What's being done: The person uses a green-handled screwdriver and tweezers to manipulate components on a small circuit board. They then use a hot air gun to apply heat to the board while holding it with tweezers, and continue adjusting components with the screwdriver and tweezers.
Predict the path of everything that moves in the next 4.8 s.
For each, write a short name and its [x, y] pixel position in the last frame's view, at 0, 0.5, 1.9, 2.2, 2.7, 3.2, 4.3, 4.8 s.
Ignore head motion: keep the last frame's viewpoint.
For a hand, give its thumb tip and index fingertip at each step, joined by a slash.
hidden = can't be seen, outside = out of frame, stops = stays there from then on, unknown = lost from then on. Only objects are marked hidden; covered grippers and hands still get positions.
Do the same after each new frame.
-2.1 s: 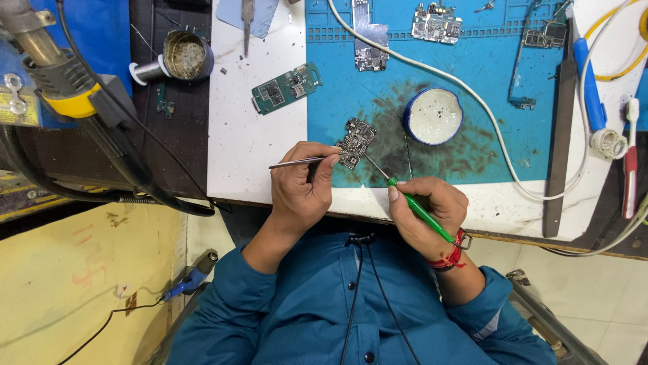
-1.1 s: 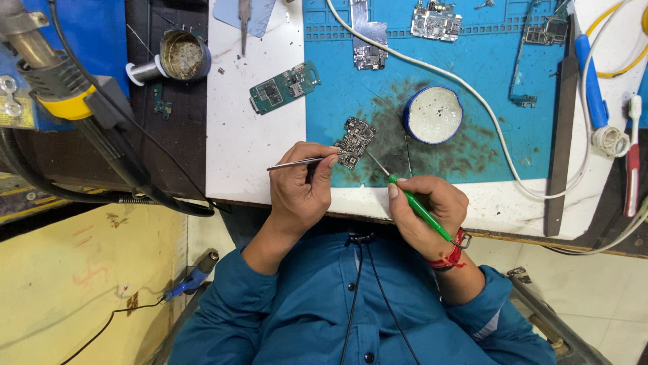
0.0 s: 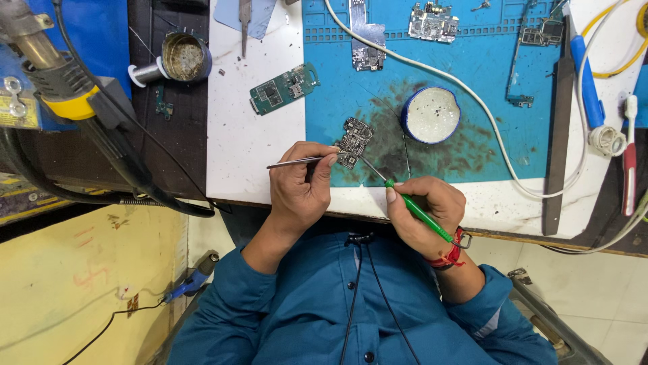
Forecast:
green-handled screwdriver: [410, 204] [412, 201] [411, 208] [411, 211] [382, 184] [415, 193] [408, 197] [408, 198]
metal tweezers: [306, 160] [306, 159] [306, 154] [296, 175] [302, 196] [304, 150] [314, 148] [314, 148]
small black circuit board: [353, 142] [353, 141] [353, 155] [359, 167] [358, 160] [349, 146] stops
left hand: [334, 154]/[333, 151] [334, 155]/[333, 150] [321, 158]/[326, 157] [317, 171]/[332, 163] [323, 175]/[320, 157] [329, 146]/[332, 138] [340, 142]/[341, 136] [341, 142]/[340, 137]
right hand: [394, 188]/[401, 187] [395, 186]/[402, 185] [391, 197]/[396, 181] [383, 203]/[398, 186] [350, 188]/[372, 149] [401, 181]/[400, 157] [396, 188]/[403, 180] [396, 188]/[403, 182]

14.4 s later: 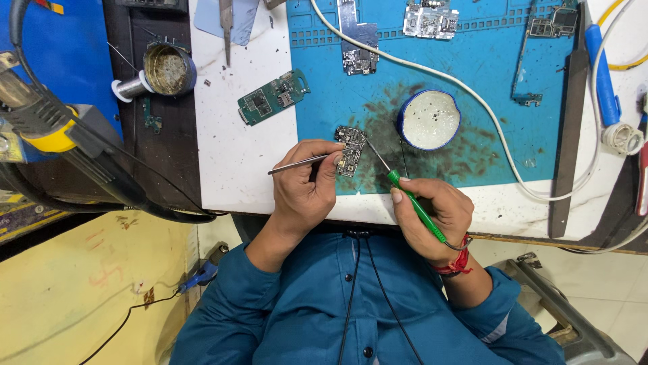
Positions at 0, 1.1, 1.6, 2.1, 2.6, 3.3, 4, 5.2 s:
small black circuit board: [350, 150] [351, 150] [353, 141] [352, 144] [342, 139] stops
left hand: [339, 152]/[339, 146] [341, 150]/[338, 138] [345, 146]/[342, 135] [340, 144]/[341, 137] [330, 146]/[333, 140] stops
right hand: [399, 193]/[405, 182] [400, 195]/[407, 185] [402, 203]/[411, 194] [396, 202]/[405, 196] [398, 199]/[406, 196] [390, 189]/[398, 183] stops

